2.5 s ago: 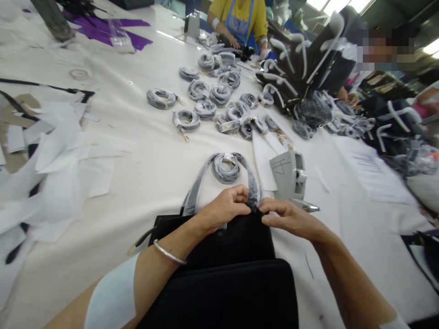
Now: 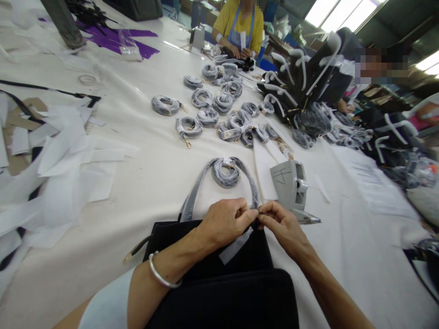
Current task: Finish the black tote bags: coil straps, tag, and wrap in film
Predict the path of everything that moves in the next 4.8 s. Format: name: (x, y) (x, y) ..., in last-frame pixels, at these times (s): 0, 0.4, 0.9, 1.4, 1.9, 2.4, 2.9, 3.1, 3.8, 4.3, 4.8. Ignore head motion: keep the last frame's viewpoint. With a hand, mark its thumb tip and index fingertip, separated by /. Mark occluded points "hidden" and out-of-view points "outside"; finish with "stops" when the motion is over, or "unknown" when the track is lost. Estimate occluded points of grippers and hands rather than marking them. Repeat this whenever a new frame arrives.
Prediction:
thin black leather pull strip with white film sleeve: (246, 234) (251, 231) (251, 227) (254, 234) (256, 225) (255, 229) (260, 221) (258, 219) (258, 219) (254, 213) (255, 208)
left hand: (256, 215)/(245, 220) (243, 234)/(240, 237) (246, 231)/(241, 233) (248, 235)/(246, 238) (245, 235)/(241, 232) (250, 231)/(245, 235) (251, 223)/(262, 215) (252, 223)/(257, 221) (254, 228)/(253, 213) (251, 216)/(243, 214) (250, 212)/(251, 205)
right hand: (258, 215)/(261, 217) (264, 230)/(261, 228) (261, 234)/(265, 242) (261, 240)/(257, 240) (267, 221)/(270, 225) (262, 238)/(262, 243) (258, 237)/(256, 232) (260, 237)/(258, 228) (265, 220)/(263, 218) (258, 214)/(266, 217) (259, 216)/(259, 198)

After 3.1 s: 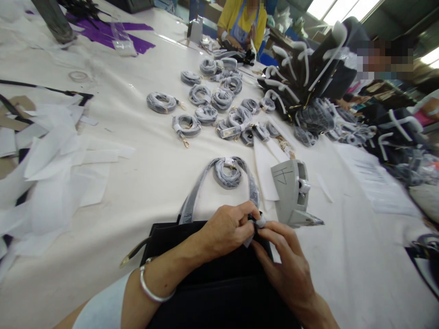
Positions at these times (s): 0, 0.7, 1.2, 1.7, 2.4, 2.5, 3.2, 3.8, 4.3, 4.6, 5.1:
thin black leather pull strip with white film sleeve: (259, 223) (259, 223) (254, 216) (256, 211) (254, 209) (255, 208) (248, 210) (256, 208) (246, 209) stops
left hand: (252, 227)/(258, 225) (254, 232)/(253, 217) (252, 219)/(244, 217) (251, 215)/(251, 208) (246, 213)/(247, 213) (247, 214)/(247, 214) (246, 203)/(248, 203) (262, 216)/(251, 207) (255, 218)/(245, 215) (247, 213)/(243, 213) (240, 214)/(239, 215)
right hand: (261, 241)/(259, 233) (266, 223)/(264, 221) (259, 218)/(267, 221) (260, 220)/(260, 200) (252, 206)/(253, 206) (253, 207)/(254, 206) (260, 203)/(251, 195) (258, 205)/(260, 206) (252, 206)/(254, 205) (251, 210)/(257, 207) (248, 210)/(253, 201)

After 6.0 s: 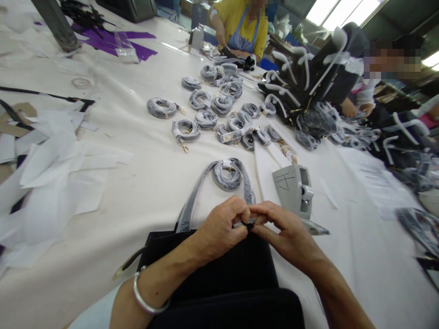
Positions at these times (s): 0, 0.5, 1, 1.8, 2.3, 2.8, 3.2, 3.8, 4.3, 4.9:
thin black leather pull strip with white film sleeve: (247, 223) (251, 224) (254, 215) (231, 205) (213, 199) (230, 184) (237, 176) (205, 210) (206, 207) (209, 207)
left hand: (241, 230)/(244, 227) (243, 229)/(241, 227) (256, 228)/(242, 223) (251, 212)/(249, 201) (175, 189)/(177, 194) (189, 219)/(185, 213) (189, 219)/(190, 212) (197, 214)/(202, 213) (189, 207)/(180, 208) (194, 214)/(201, 210)
right hand: (255, 225)/(248, 212) (255, 225)/(250, 222) (258, 212)/(253, 211) unknown

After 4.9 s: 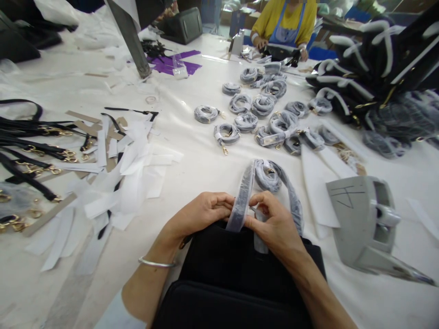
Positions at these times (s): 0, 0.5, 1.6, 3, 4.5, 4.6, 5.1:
thin black leather pull strip with white film sleeve: (250, 210) (247, 211) (251, 202) (241, 206) (245, 209) (244, 208) (249, 208)
left hand: (236, 214)/(242, 212) (238, 207)/(238, 204) (240, 199)/(234, 197) (231, 203)/(236, 206) (239, 206)/(240, 207) (240, 206)/(242, 205) (243, 212)/(244, 206)
right hand: (241, 214)/(249, 209) (244, 214)/(241, 216) (256, 205)/(249, 205) (247, 207)/(247, 205) (249, 212)/(245, 204) (247, 211)/(246, 210) (254, 203)/(256, 204)

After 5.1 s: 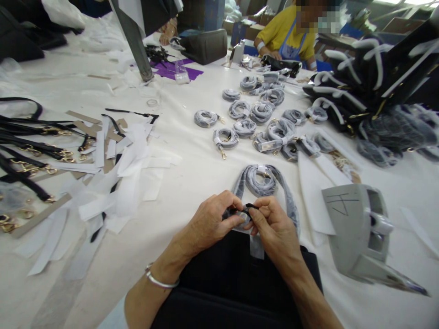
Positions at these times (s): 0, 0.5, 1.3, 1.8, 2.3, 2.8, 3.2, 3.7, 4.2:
thin black leather pull strip with white film sleeve: (246, 213) (246, 216) (252, 208) (254, 207) (264, 203) (251, 210) (247, 216) (245, 221) (250, 229)
left hand: (240, 217)/(241, 212) (241, 222)/(244, 218) (246, 226)/(250, 225) (250, 227)/(251, 204) (235, 216)/(242, 210) (227, 201)/(228, 193) (238, 211)/(231, 207) (239, 214)/(225, 219) (232, 202)/(220, 229)
right hand: (251, 208)/(253, 210) (250, 207)/(252, 210) (255, 203)/(259, 203) (268, 201)/(272, 200) (284, 196)/(289, 200) (264, 208)/(256, 198) (254, 215)/(251, 216) (242, 222)/(230, 223) (250, 229)/(246, 232)

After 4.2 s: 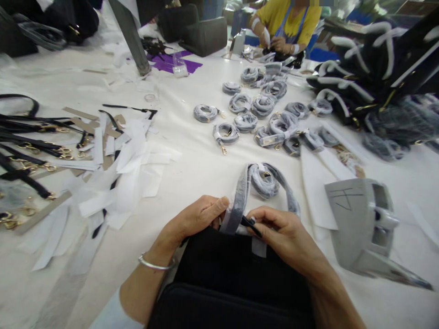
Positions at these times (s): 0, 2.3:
right hand: (250, 224)/(247, 228) (367, 156)/(366, 158)

